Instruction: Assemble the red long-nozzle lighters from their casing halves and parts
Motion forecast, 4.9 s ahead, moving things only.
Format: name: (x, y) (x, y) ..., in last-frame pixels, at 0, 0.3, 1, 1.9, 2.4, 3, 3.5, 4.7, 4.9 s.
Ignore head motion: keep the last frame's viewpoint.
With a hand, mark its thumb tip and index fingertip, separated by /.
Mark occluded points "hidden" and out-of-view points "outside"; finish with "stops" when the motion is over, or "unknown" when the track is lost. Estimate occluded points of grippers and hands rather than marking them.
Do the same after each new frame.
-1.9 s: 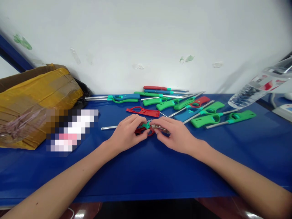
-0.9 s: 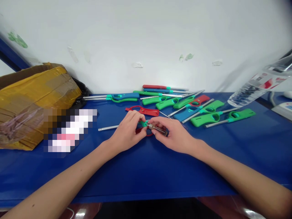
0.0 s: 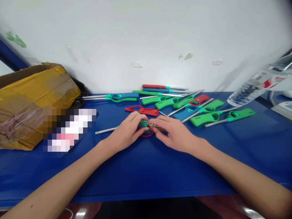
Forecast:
long metal lighter nozzle with green collar and wire: (109, 130) (109, 130) (108, 130) (108, 130) (107, 131) (108, 131) (106, 132) (95, 136) (125, 125)
left hand: (146, 127)/(147, 124) (146, 127)/(146, 124) (144, 126)/(144, 124) (145, 125)/(144, 123) (146, 126)/(144, 123) (146, 126)/(145, 124) (144, 124)/(144, 116) (141, 130)/(143, 121) (131, 126)/(135, 121)
right hand: (156, 129)/(147, 126) (156, 130)/(148, 126) (156, 130)/(148, 120) (156, 129)/(146, 122) (156, 130)/(146, 123) (155, 131)/(144, 124) (155, 129)/(147, 117) (155, 128)/(149, 127) (155, 128)/(149, 127)

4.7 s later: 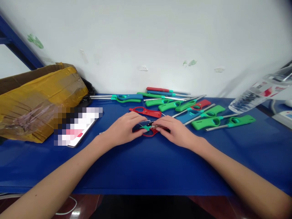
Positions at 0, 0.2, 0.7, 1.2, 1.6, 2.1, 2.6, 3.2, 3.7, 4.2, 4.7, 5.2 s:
long metal lighter nozzle with green collar and wire: (101, 133) (130, 125) (133, 124) (138, 127) (109, 140) (110, 139) (138, 126) (126, 131) (119, 135) (110, 141) (141, 128) (140, 127)
small translucent lighter fuel tank: (159, 128) (158, 127) (161, 126) (165, 127) (165, 128) (164, 128) (164, 128) (165, 128) (163, 125) (161, 126) stops
left hand: (145, 130)/(147, 121) (135, 126)/(139, 121) (139, 124)/(141, 121) (143, 128)/(146, 125) (153, 134)/(151, 127) (151, 132)/(151, 128) (142, 126)/(148, 119) (152, 122)/(156, 121) (147, 117)/(147, 116) (152, 130)/(152, 127) (145, 128)/(151, 127) (144, 128)/(150, 128)
right hand: (158, 129)/(152, 127) (158, 129)/(152, 128) (160, 127)/(154, 126) (164, 129)/(158, 128) (164, 129)/(158, 128) (163, 129)/(156, 127) (162, 129)/(157, 127) (162, 130)/(156, 126) (161, 127)/(155, 124) (162, 126)/(154, 125) (162, 126)/(155, 124) (161, 127)/(154, 126)

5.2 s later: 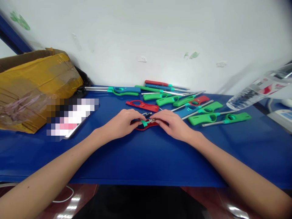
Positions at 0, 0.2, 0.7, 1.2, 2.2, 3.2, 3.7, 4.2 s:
left hand: (140, 122)/(146, 122) (140, 122)/(146, 121) (139, 119)/(141, 120) (138, 122)/(137, 124) (136, 123)/(137, 125) (137, 123)/(145, 124) (142, 130)/(145, 124) (142, 130)/(147, 124)

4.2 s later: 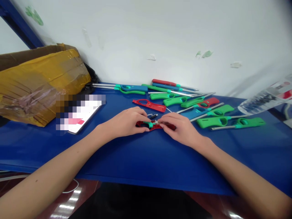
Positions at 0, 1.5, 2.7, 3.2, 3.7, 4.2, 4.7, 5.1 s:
long metal lighter nozzle with green collar and wire: hidden (110, 121) (110, 121) (110, 121) (109, 121) (137, 120) (138, 121) (139, 121)
left hand: (148, 129)/(153, 124) (149, 133)/(153, 126) (148, 126)/(155, 125) (148, 125)/(153, 126) (148, 125)/(152, 126) (146, 132)/(150, 123) (145, 135)/(145, 125) (148, 134)/(144, 127)
right hand: (162, 125)/(158, 123) (166, 127)/(163, 127) (167, 128)/(161, 127) (168, 128)/(161, 127) (167, 128)/(162, 128) (165, 128)/(159, 124) (156, 130)/(152, 125) (155, 129)/(152, 127)

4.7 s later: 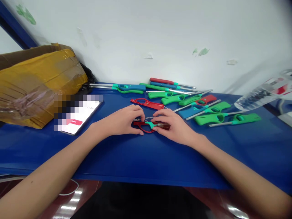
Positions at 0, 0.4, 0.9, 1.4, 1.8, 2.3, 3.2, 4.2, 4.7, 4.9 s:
long metal lighter nozzle with green collar and wire: (136, 120) (138, 120) (138, 120) (138, 120) (139, 119) hidden hidden (136, 120) (131, 121) (131, 121)
small translucent lighter fuel tank: (162, 125) (160, 124) (159, 124) (159, 125) (161, 126) (167, 124) (167, 124) (167, 123) (165, 123) (164, 125)
left hand: (144, 134)/(143, 123) (147, 132)/(143, 126) (147, 133)/(142, 126) (147, 133)/(142, 126) (146, 134)/(147, 121) (147, 132)/(152, 130) (147, 131)/(152, 129) (145, 128)/(152, 120) (139, 128)/(143, 114) (138, 128)/(141, 117)
right hand: (154, 128)/(150, 123) (154, 127)/(151, 126) (154, 128)/(150, 125) (154, 128)/(148, 126) (156, 127)/(149, 123) (165, 125)/(160, 125) (164, 125)/(159, 124) (164, 125)/(158, 123) (164, 120)/(158, 117) (159, 118)/(156, 117)

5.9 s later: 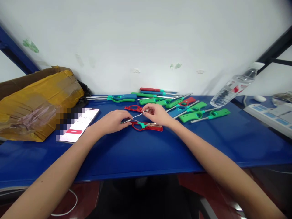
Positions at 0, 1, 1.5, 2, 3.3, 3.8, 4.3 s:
right hand: (144, 114)/(142, 113) (143, 121)/(144, 121) (145, 121)/(143, 121) stops

